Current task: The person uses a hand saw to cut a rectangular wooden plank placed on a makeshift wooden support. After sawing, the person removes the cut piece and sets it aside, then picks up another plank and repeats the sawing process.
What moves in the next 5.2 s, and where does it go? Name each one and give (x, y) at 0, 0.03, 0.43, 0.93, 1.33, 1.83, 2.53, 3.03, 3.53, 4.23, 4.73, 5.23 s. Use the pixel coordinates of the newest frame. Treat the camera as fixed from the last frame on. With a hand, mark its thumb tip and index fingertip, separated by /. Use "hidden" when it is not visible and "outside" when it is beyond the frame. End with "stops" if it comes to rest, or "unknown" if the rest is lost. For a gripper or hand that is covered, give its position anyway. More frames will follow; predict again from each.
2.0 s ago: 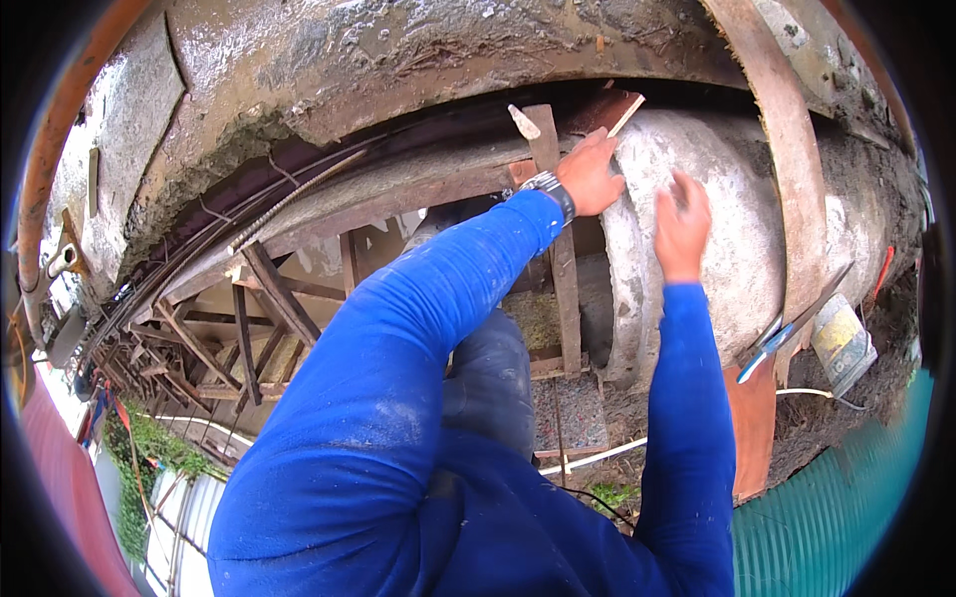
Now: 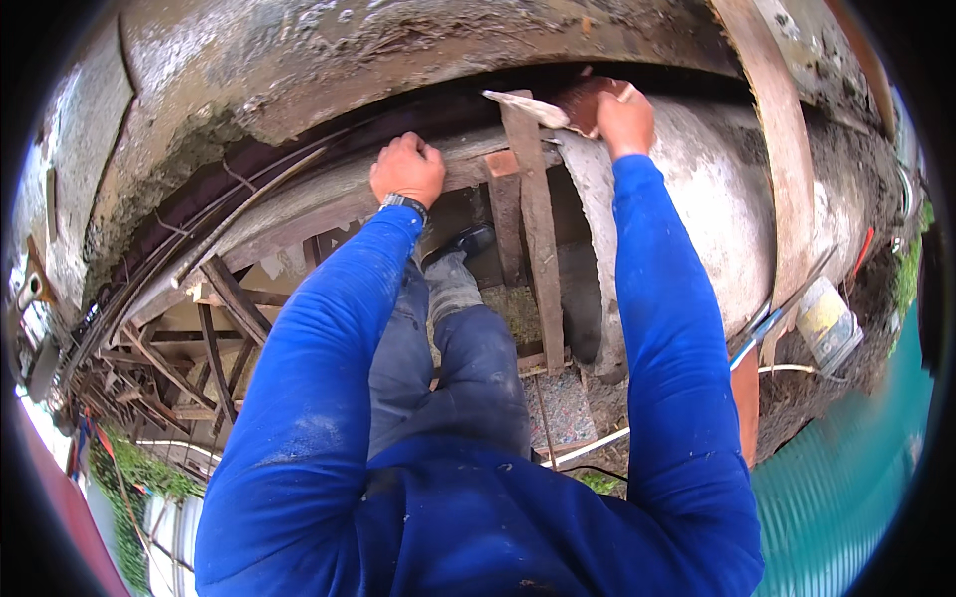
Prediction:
notched reddish-brown plywood piece: (583, 103) (582, 102) (572, 96) (566, 98) (565, 93) (560, 95) (556, 90) (548, 85) (566, 88) (564, 88) (556, 85) (556, 80)
right hand: (611, 96)/(619, 92) (608, 95)/(615, 90) (603, 84)/(625, 85) (599, 82)/(625, 84) (598, 78)/(621, 79) (577, 82)/(594, 80) (575, 86)/(578, 80) (570, 82)/(579, 81) (580, 84)/(587, 80) (576, 83)/(578, 81) (570, 92)/(577, 88) (567, 82)/(575, 85)

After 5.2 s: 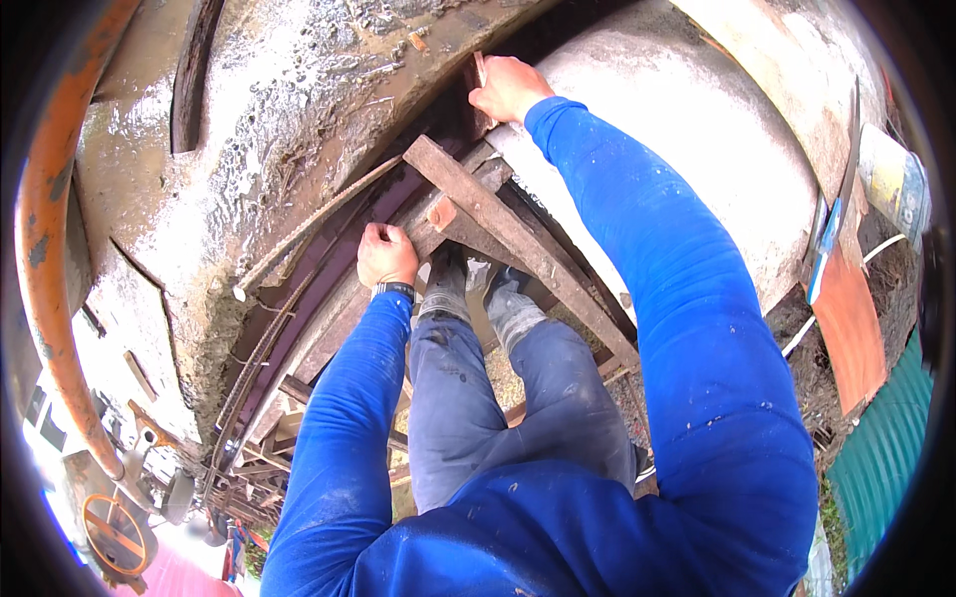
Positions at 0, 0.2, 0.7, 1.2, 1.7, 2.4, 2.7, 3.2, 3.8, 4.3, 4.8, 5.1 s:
notched reddish-brown plywood piece: (471, 99) (473, 100) (476, 101) (484, 105) (489, 102) (575, 94) (715, 205) (675, 415) (575, 320) (499, 267) (548, 326) (588, 323)
hand saw with blue handle: (844, 191) (844, 191) (844, 191) (844, 191) (844, 191) (844, 191) (844, 191) (844, 191) (850, 187) (886, 242) (854, 388) (777, 400)
left hand: (391, 227)/(387, 233) (390, 227)/(387, 234) (393, 228)/(389, 233) (406, 227)/(399, 230) (405, 226)/(397, 227) (414, 231)/(411, 234) (473, 277)/(473, 260) (576, 340)/(577, 250) (461, 374)/(411, 360) (378, 364)/(365, 356) (523, 407)/(522, 351) (576, 370)/(574, 344)
right hand: (478, 94)/(493, 89) (480, 95)/(489, 90) (480, 96)/(492, 86) (490, 91)/(499, 80) (499, 83)/(515, 76) (659, 116)/(662, 87) (810, 295)/(819, 239) (771, 464)/(778, 419) (786, 246)/(796, 230) (834, 288)/(846, 270) (756, 453)/(758, 445) (734, 474)/(734, 471)

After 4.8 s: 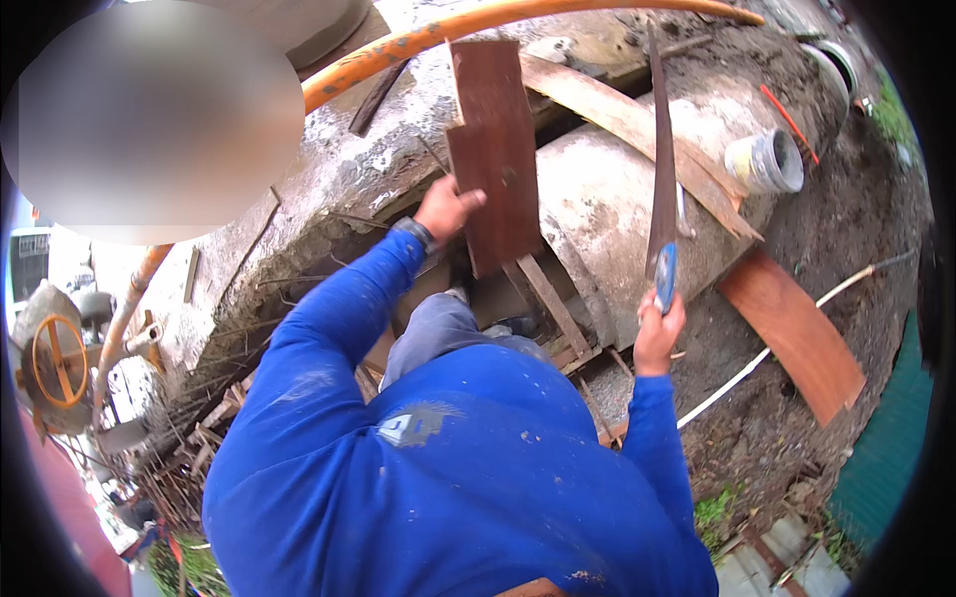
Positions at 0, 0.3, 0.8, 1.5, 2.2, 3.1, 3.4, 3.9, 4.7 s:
notched reddish-brown plywood piece: (494, 157) (533, 262) (486, 285) (393, 293) (382, 330) (384, 312) (385, 312) (357, 341) (360, 337)
hand saw with blue handle: (663, 194) (635, 240) (552, 266) (416, 258) (336, 329) (339, 345) stops
left hand: (485, 198)/(488, 182) (527, 294)/(528, 284) (487, 295)/(487, 296) (407, 300)/(410, 300) (399, 331)/(405, 330) (400, 314)/(412, 314) (403, 321)/(411, 328) (336, 369)/(341, 368) (336, 360)/(342, 360)
right hand: (651, 301)/(651, 298) (654, 355)/(654, 354) (631, 333)/(632, 332) (464, 262)/(467, 257) (362, 313)/(365, 306) (344, 342)/(346, 335) (345, 348)/(348, 339) (348, 356)/(348, 348) (342, 361)/(344, 354)

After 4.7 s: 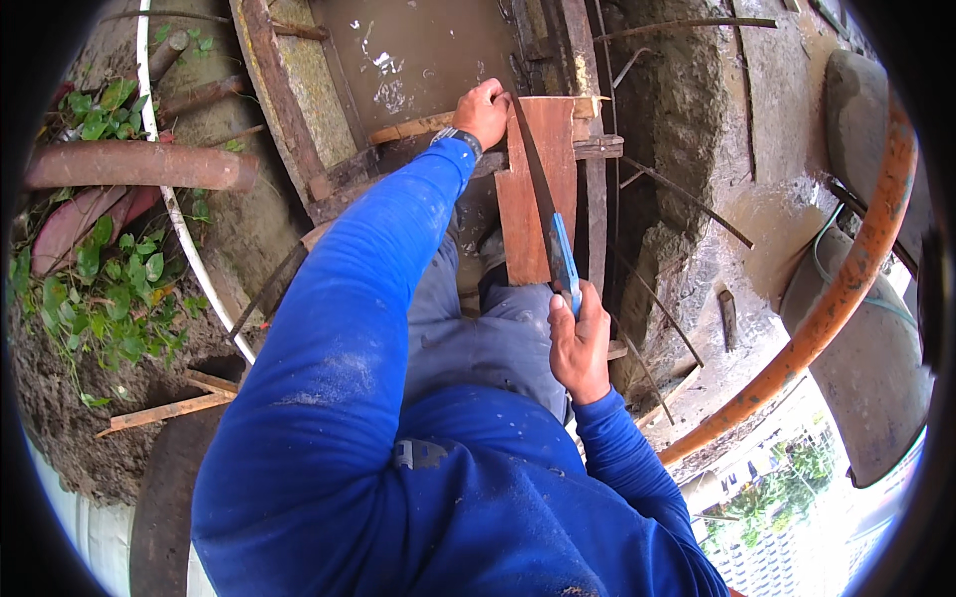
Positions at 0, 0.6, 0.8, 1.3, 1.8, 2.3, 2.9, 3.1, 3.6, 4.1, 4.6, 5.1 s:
notched reddish-brown plywood piece: (538, 191) (535, 191) (538, 193) (537, 190) (538, 189) (536, 182) (538, 188) (542, 189) (538, 212) (552, 209) (562, 212) (560, 207)
hand saw with blue handle: (545, 201) (539, 200) (542, 179) (541, 189) (539, 176) (541, 173) (546, 172) (541, 174) (525, 212) (512, 162) (508, 154) (493, 129)
left hand: (505, 93)/(499, 102) (503, 92)/(498, 101) (505, 93)/(498, 102) (505, 93)/(498, 100) (499, 113)/(500, 112) (529, 166)/(511, 153) (514, 219)/(486, 191) (530, 212)/(513, 211) (526, 231)/(508, 238) (537, 229)/(520, 234) stops
right hand: (556, 296)/(563, 300) (553, 293)/(558, 300) (555, 271)/(559, 276) (558, 278)/(562, 282) (556, 264)/(560, 265) (560, 278)/(564, 277) (565, 272)/(566, 270) (564, 272)/(566, 271) (547, 298)/(552, 298) (533, 226)/(544, 226) (533, 216)/(542, 222) (529, 169)/(530, 184)

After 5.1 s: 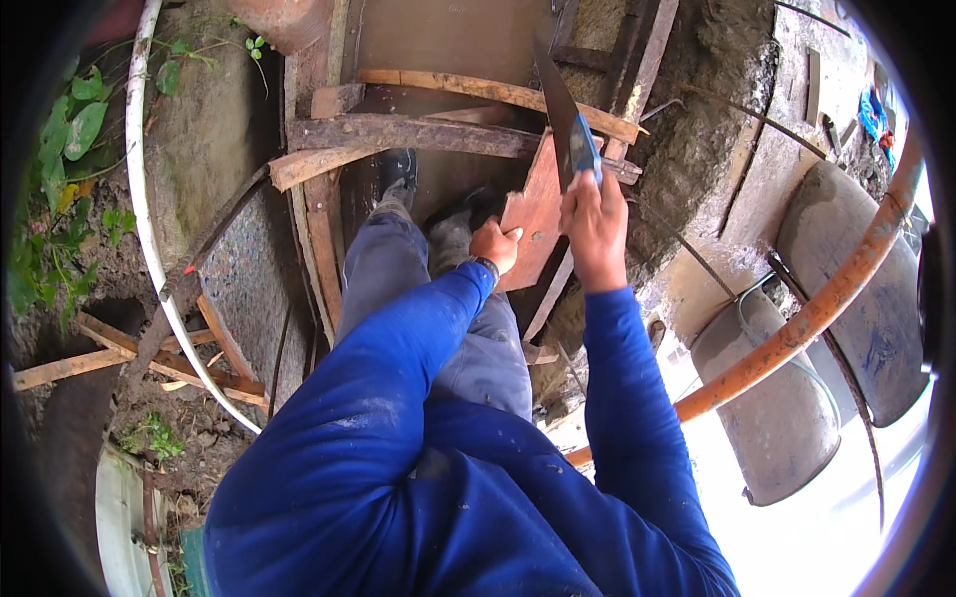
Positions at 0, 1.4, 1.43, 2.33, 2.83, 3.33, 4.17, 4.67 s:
hand saw with blue handle: (565, 119) (599, 258) (602, 257) (563, 101) (557, 97) (585, 217) (579, 198) (561, 107)
left hand: (517, 231)/(498, 227) (521, 203)/(493, 197) (522, 202)/(494, 196) (528, 200)/(503, 198) (523, 194)/(498, 193) (520, 194)/(494, 191) (524, 192)/(497, 190) (527, 189)/(500, 189)
right hand: (588, 173)/(576, 187) (627, 350)/(608, 326) (634, 369)/(614, 344) (580, 131)/(575, 147) (570, 148)/(565, 145) (620, 320)/(602, 306) (599, 280)/(592, 273) (574, 159)/(569, 173)

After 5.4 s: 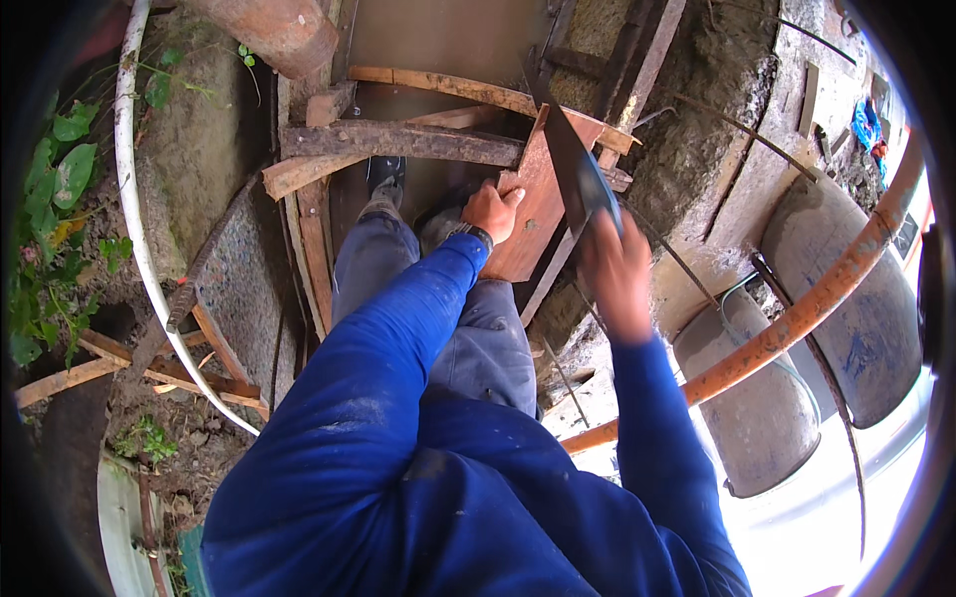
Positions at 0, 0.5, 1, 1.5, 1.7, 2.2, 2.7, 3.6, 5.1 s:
notched reddish-brown plywood piece: (538, 197) (536, 194) (538, 196) (541, 196) (535, 189) (533, 193) (528, 192) (521, 185) (525, 184)
hand saw with blue handle: (569, 161) (564, 168) (562, 116) (570, 144) (562, 119) (562, 138) (578, 163) (577, 179) (562, 258)
left hand: (522, 193)/(497, 192) (521, 189)/(493, 186) (524, 190)/(494, 185) (525, 190)/(495, 188) (523, 187)/(494, 186) (586, 121)/(576, 92) (566, 146)/(558, 117) (557, 136)/(558, 109) (555, 126)/(563, 102)
right hand: (597, 226)/(596, 223) (574, 247)/(579, 234) (578, 187)/(584, 175) (598, 219)/(595, 221) (582, 180)/(571, 196) (565, 185)/(564, 177) (574, 212)/(573, 194) (583, 244)/(568, 238) (570, 352)/(564, 325)

